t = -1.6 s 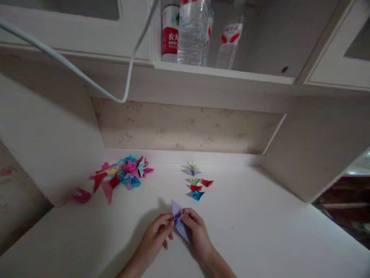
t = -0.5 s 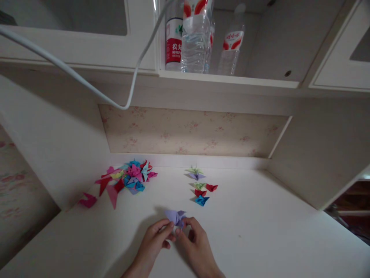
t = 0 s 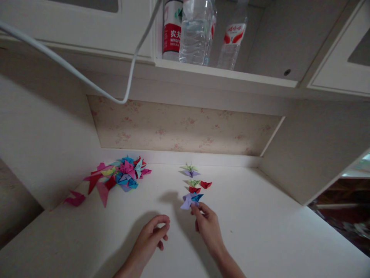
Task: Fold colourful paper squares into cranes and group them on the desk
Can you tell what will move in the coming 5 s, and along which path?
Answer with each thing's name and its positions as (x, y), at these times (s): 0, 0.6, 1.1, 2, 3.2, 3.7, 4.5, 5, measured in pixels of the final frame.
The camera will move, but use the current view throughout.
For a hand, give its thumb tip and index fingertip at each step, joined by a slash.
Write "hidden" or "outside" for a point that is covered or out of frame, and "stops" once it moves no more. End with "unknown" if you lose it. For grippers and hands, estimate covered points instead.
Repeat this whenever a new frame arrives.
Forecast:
lavender paper crane: (188, 201) (201, 168) stops
pink paper crane: (127, 168) (127, 168) (127, 168) (127, 168) hidden (149, 191) (178, 230) (181, 229)
right hand: (193, 203)/(190, 211) (205, 168)/(205, 170) (203, 168)/(206, 169) (201, 197)/(199, 199) unknown

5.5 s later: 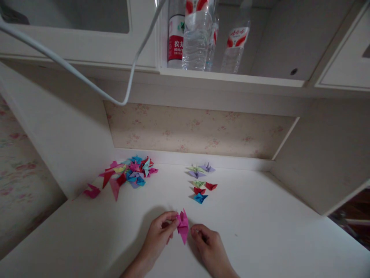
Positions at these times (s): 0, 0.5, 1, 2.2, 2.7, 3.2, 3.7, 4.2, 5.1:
pink paper crane: (183, 225) (184, 226) (183, 223) (216, 197) (218, 174) hidden hidden hidden (208, 176)
left hand: (179, 219)/(179, 215) (180, 220)/(180, 218) (179, 217)/(179, 218) (214, 193)/(213, 187) (215, 173)/(215, 174) (217, 177)/(215, 177) (218, 176)/(216, 177) (219, 175)/(215, 175) (167, 219)/(163, 225)
right hand: (193, 229)/(190, 236) (194, 231)/(189, 236) (193, 231)/(189, 237) (193, 240)/(186, 243) (194, 239)/(188, 242) (193, 239)/(187, 243) (192, 238)/(188, 243) (193, 239)/(188, 243) (190, 233)/(188, 238)

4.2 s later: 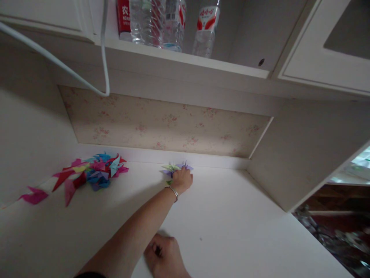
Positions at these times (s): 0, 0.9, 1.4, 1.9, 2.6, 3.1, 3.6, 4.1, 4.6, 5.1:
pale blue paper crane: (115, 166) (115, 166) (115, 166) (115, 166) (115, 166) (115, 166) (115, 165) (118, 174) (129, 221) (123, 236)
left hand: (192, 174)/(189, 174) (122, 227)/(116, 234) (122, 235)/(117, 240) (120, 234)/(117, 237) (116, 234)/(122, 229) (114, 239)/(113, 235) (117, 235)/(124, 229) (115, 232)/(117, 231) (111, 220)/(121, 216) (109, 245)/(122, 230)
right hand: (148, 248)/(142, 255) (147, 241)/(146, 247) (147, 241)/(145, 248) (146, 243)/(146, 247) (142, 238)/(143, 243) (113, 185)/(113, 186) (110, 165)/(115, 162) (116, 171)/(119, 173) (129, 218)/(135, 226) (124, 228)/(127, 234)

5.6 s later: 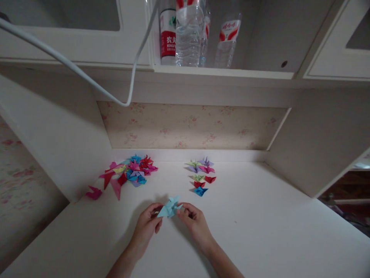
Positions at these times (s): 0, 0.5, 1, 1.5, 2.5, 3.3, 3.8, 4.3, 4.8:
pale blue paper crane: (170, 208) (173, 211) (174, 212) (174, 214) (172, 209) (181, 204) (212, 176) (219, 163) (215, 163)
left hand: (164, 216)/(164, 206) (168, 209)/(169, 210) (171, 213)/(172, 209) (172, 215)/(173, 212) (169, 211)/(170, 208) (174, 220)/(179, 210) (173, 216)/(174, 213) (173, 213)/(175, 215) (172, 213)/(173, 219)
right hand: (177, 211)/(175, 209) (179, 208)/(175, 214) (180, 207)/(175, 211) (178, 208)/(174, 210) (181, 209)/(180, 207) (181, 207)/(178, 208) (214, 178)/(215, 176) (221, 164)/(222, 163) (218, 163)/(219, 161)

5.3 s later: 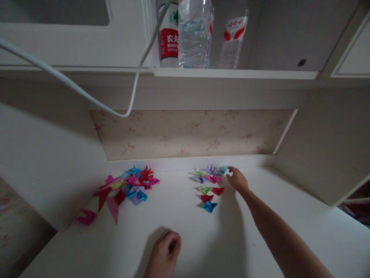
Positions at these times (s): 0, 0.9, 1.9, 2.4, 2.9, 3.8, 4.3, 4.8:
lavender paper crane: (135, 199) (135, 199) (135, 199) (135, 191) (134, 181) (225, 195) (225, 200) (225, 202)
left hand: (180, 239)/(182, 246) (178, 250)/(184, 246) (164, 223)/(167, 222) unknown
right hand: (228, 174)/(228, 168) (190, 259)/outside (190, 259)/outside (192, 256)/(207, 274) (192, 256)/(205, 276) (190, 262)/outside stops

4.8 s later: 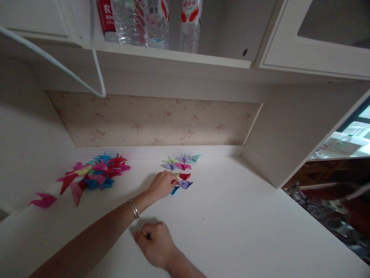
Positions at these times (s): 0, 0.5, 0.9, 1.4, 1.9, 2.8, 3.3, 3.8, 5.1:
pink paper crane: (101, 167) (101, 167) (101, 167) (101, 167) (101, 167) (101, 167) (96, 168) (92, 171) (200, 164)
left hand: (176, 182)/(177, 186) (194, 204)/(192, 205) (194, 200)/(191, 199) (194, 201)/(193, 199) (148, 207)/(141, 218) (136, 216)/(125, 228) (136, 218)/(141, 224) (131, 216)/(137, 224) (135, 211)/(128, 224)
right hand: (138, 235)/(141, 248) (141, 246)/(132, 243) (139, 247)/(130, 242) (138, 246)/(130, 243) (134, 246)/(141, 258) (103, 171)/(104, 170) (97, 165)/(99, 168) (94, 168)/(92, 175) (201, 165)/(201, 165)

